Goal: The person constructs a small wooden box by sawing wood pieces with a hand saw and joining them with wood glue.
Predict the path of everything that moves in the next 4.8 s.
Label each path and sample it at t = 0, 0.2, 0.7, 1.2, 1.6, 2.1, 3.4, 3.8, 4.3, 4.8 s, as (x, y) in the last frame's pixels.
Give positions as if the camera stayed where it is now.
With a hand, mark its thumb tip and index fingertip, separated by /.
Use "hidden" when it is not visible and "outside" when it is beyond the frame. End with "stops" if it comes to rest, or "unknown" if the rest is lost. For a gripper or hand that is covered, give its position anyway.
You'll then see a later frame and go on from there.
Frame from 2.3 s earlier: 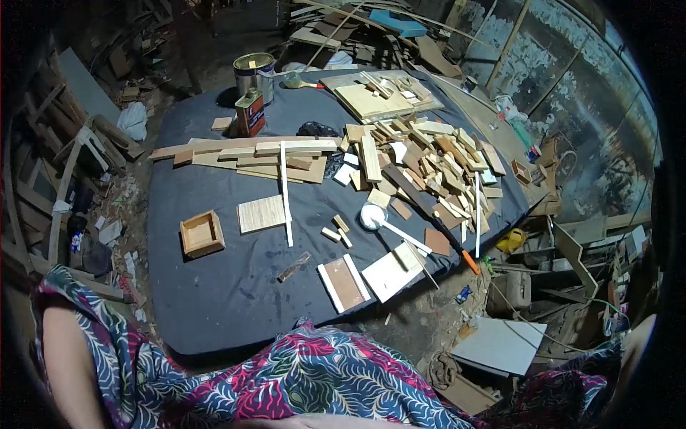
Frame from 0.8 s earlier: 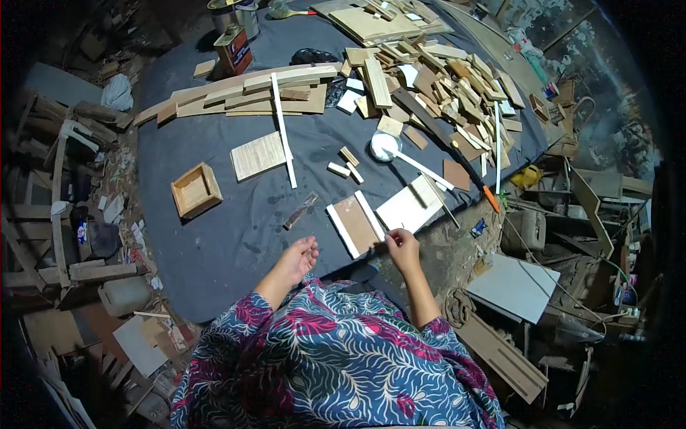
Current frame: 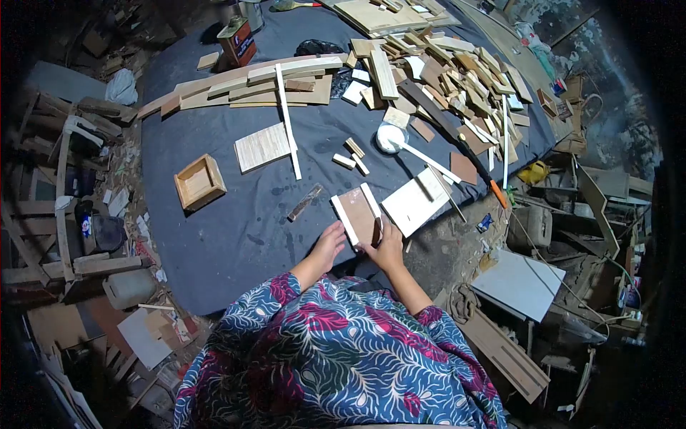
small open wooden box: (199, 182) (199, 182) (199, 182) (199, 182) (199, 182) (199, 182) (226, 212) stops
short thin pale wood stick: hidden hidden hidden (415, 208) (395, 201) (402, 196) stops
left hand: (341, 226)/(339, 223) (345, 230)/(340, 224) (342, 228)/(339, 221) (332, 238)/(331, 235) (333, 228)/(329, 222) (171, 202)/(173, 204) (204, 237)/(213, 236) (211, 233)/(208, 230) (211, 230)/(206, 227) (213, 233)/(199, 224)
right hand: (364, 243)/(386, 217) (375, 231)/(387, 219) (400, 214)/(401, 206) (434, 210)/(431, 205) (412, 206)/(414, 198) (412, 206)/(415, 195) (258, 216)/(257, 209) (226, 243)/(222, 229) (224, 241)/(219, 229) (239, 223)/(239, 203)

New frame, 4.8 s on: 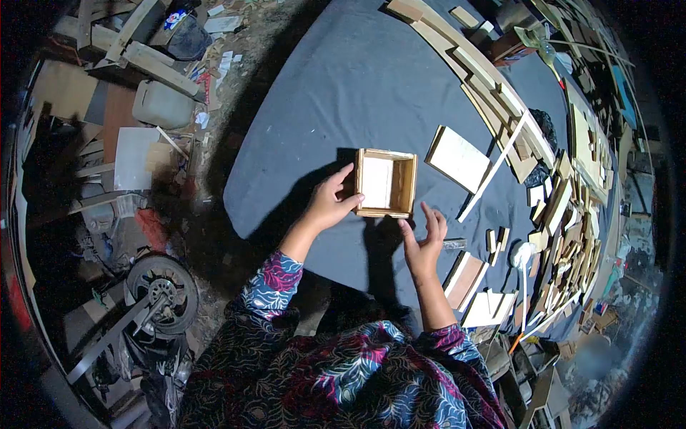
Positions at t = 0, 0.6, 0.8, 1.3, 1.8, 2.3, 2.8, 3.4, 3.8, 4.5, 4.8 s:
long flat wooden glue stick: (525, 295) (525, 295) (525, 295) (525, 295) (525, 295) (525, 295) (525, 295) (525, 295) (522, 297) (537, 260) (461, 204)
left hand: (361, 197)/(348, 166) (363, 197)/(351, 163) (364, 198)/(351, 164) (365, 189)/(354, 152) (365, 190)/(354, 153) (365, 189)/(353, 155) (366, 201)/(355, 164) (364, 198)/(360, 164) (354, 197)/(344, 183) (363, 212)/(349, 203) (365, 212)/(354, 204)
right hand: (403, 222)/(423, 206) (415, 182)/(415, 170) (414, 182)/(415, 170) (415, 167)/(418, 155) (406, 191)/(414, 178) (410, 191)/(415, 183) (393, 226)/(390, 209) (448, 264)/(454, 253) (526, 298)/(522, 296) (544, 274)/(537, 274) (486, 212)/(479, 205)

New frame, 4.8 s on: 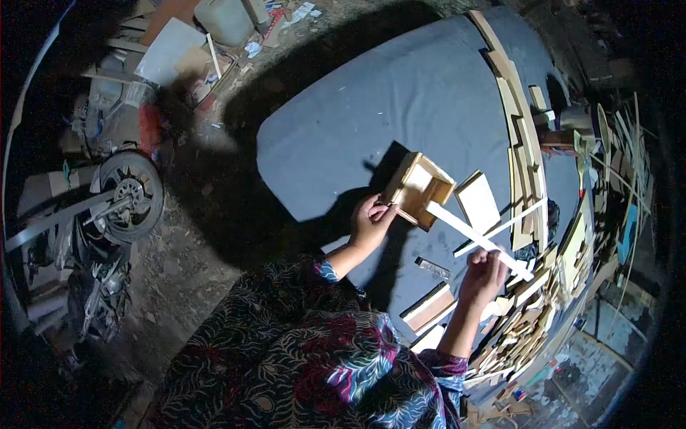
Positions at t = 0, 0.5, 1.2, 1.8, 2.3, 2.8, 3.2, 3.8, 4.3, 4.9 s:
long flat wooden glue stick: (479, 240) (459, 220) (457, 220) (452, 228) (460, 221) (452, 228) (468, 233) (501, 343) (487, 337) (469, 225)
right hand: (499, 256)/(495, 248) (476, 225)/(472, 219) (466, 224)/(461, 217) (448, 229)/(446, 223) (464, 225)/(462, 219) (454, 229)/(452, 223) (475, 238)/(473, 231) (504, 346)/(500, 343) (482, 345)/(480, 345) (477, 228)/(473, 223)

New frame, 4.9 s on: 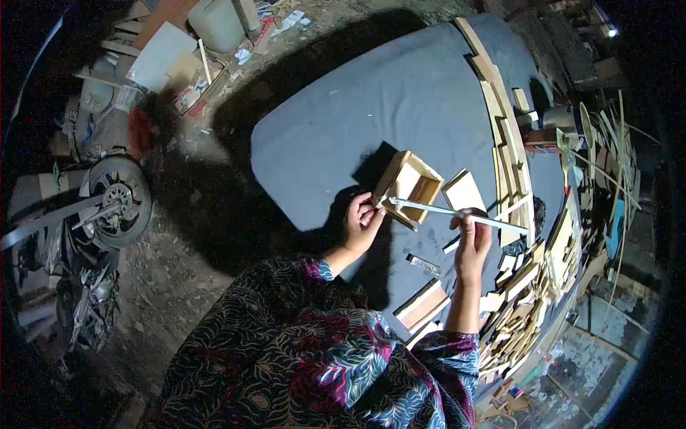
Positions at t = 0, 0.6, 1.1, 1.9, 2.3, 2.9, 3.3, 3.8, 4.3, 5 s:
small open wooden box: (408, 189) (409, 188) (407, 187) (408, 188) (409, 188) (410, 188) (409, 187) (409, 186) (396, 182) (404, 187)
long flat wooden glue stick: (459, 216) (422, 220) (405, 218) (417, 223) (431, 222) (440, 225) (428, 233) (435, 213) (399, 174) (411, 178)
right hand: (467, 217)/(463, 213) (417, 222)/(419, 214) (407, 222)/(406, 217) (418, 224)/(415, 219) (432, 223)/(431, 219) (441, 226)/(441, 223) (425, 237)/(426, 230) (434, 216)/(436, 209) (398, 182)/(400, 174) (405, 181)/(410, 177)

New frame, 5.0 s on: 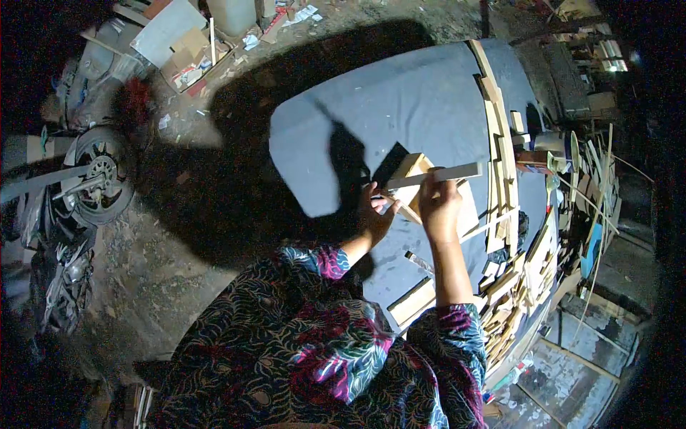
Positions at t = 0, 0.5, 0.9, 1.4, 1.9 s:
long flat wooden glue stick: (433, 177) (429, 187) (433, 193) (432, 195) (424, 190)
right hand: (428, 179)/(432, 176) (430, 190)/(435, 183) (426, 194)/(431, 190) (424, 197)/(433, 189) (420, 193)/(429, 185)

